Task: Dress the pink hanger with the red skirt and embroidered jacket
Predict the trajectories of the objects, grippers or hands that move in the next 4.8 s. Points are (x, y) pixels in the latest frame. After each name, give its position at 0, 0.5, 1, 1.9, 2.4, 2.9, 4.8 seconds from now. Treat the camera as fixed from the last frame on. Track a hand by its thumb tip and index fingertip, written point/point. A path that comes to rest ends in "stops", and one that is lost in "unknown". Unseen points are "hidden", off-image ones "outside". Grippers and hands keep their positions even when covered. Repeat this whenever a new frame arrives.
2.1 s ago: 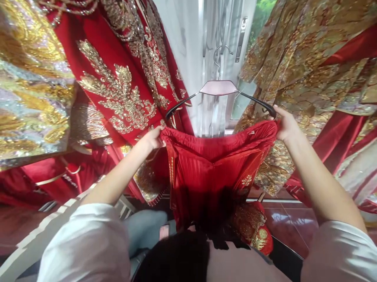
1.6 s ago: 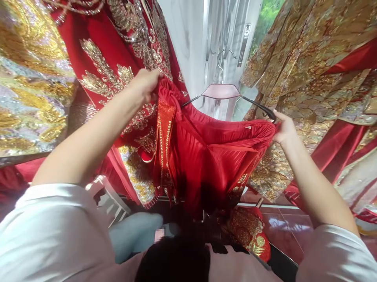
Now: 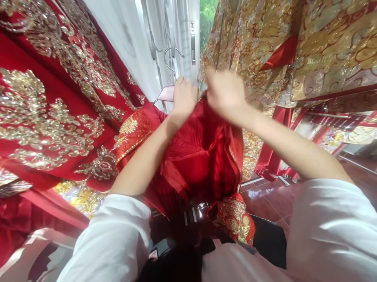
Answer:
red pleated skirt: (194, 161) (180, 163) (179, 168) (181, 169) (181, 169) (181, 163) (181, 164)
left hand: (204, 89)/(193, 92) (164, 96)/(162, 82) (150, 113)/(144, 121) (147, 115)/(148, 108) (143, 101)/(141, 112) (141, 99)/(132, 111) (144, 105)/(134, 117)
right hand: (215, 88)/(209, 87) (203, 133)/(203, 122) (216, 148)/(217, 145) (219, 142)/(219, 141) (209, 96)/(214, 105) unknown

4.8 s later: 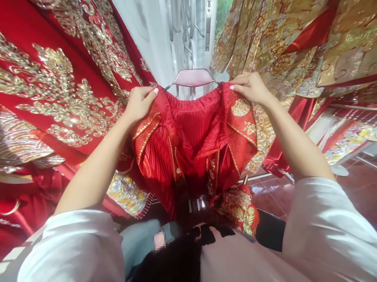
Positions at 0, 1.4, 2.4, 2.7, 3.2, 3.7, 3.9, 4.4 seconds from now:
red pleated skirt: (193, 150) (198, 147) (200, 144) (199, 143) (197, 140) stops
left hand: (161, 88)/(151, 101) (194, 180)/(195, 177) (190, 178)/(193, 180) (192, 169)/(186, 164) (189, 161)/(190, 162) (193, 163)/(194, 163) (194, 162)/(195, 162) (193, 163)/(193, 166)
right hand: (227, 88)/(228, 90) (192, 178)/(190, 178) (191, 164)/(191, 167) (192, 154)/(191, 158) (190, 145)/(191, 146) (190, 137)/(189, 139) (190, 140)/(188, 146) (189, 134)/(191, 137)

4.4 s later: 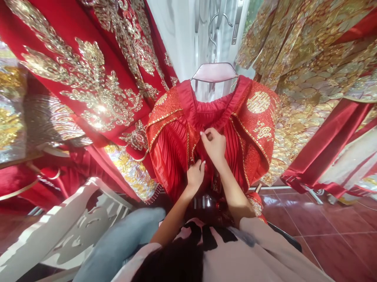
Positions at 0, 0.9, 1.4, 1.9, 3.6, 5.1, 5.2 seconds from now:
red pleated skirt: (209, 139) (209, 140) (208, 140) (209, 137) (209, 148) stops
left hand: (203, 162)/(202, 164) (213, 146)/(213, 142) (204, 145)/(203, 152) (207, 151)/(204, 152) (211, 102)/(201, 108) (177, 87)/(176, 88) (175, 87)/(176, 91)
right hand: (201, 132)/(203, 135) (206, 162)/(205, 165) (204, 147)/(205, 142) (209, 146)/(206, 140) (215, 110)/(213, 111) (249, 88)/(250, 85) (254, 90)/(255, 84)

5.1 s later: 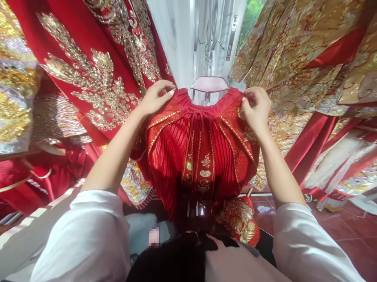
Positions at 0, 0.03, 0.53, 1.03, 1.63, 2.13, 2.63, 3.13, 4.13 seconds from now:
red pleated skirt: (201, 153) (202, 152) (208, 154) (205, 153) (204, 149) (205, 151) (206, 154) (209, 156) (209, 155)
left hand: (177, 96)/(177, 97) (176, 96)/(176, 99) (162, 102)/(167, 107) (175, 91)/(170, 102) (185, 97)/(183, 92) (198, 115)/(195, 118) (205, 114)/(201, 119) (197, 116)/(192, 122) (204, 122)/(204, 120)
right hand: (239, 100)/(240, 98) (243, 102)/(244, 97) (267, 99)/(262, 110) (248, 100)/(246, 107) (249, 101)/(245, 104) (214, 120)/(217, 123) (218, 110)/(218, 108) (223, 113)/(222, 110) (209, 127)/(210, 130)

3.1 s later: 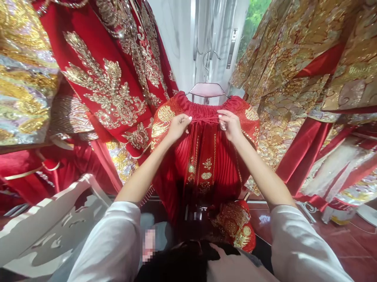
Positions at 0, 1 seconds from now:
left hand: (194, 118)/(189, 124) (201, 124)/(202, 122)
right hand: (218, 116)/(218, 113) (206, 129)/(207, 132)

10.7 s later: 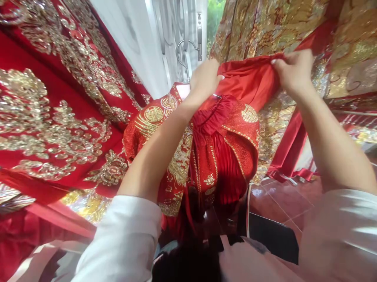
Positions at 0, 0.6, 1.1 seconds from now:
red gold-embroidered jacket: (171, 133) (173, 141) (171, 136)
left hand: (222, 76)/(218, 73) (231, 83)/(231, 71) (238, 118)/(247, 107)
right hand: (268, 64)/(274, 73) (290, 97)/(298, 102) (309, 63)/(300, 52)

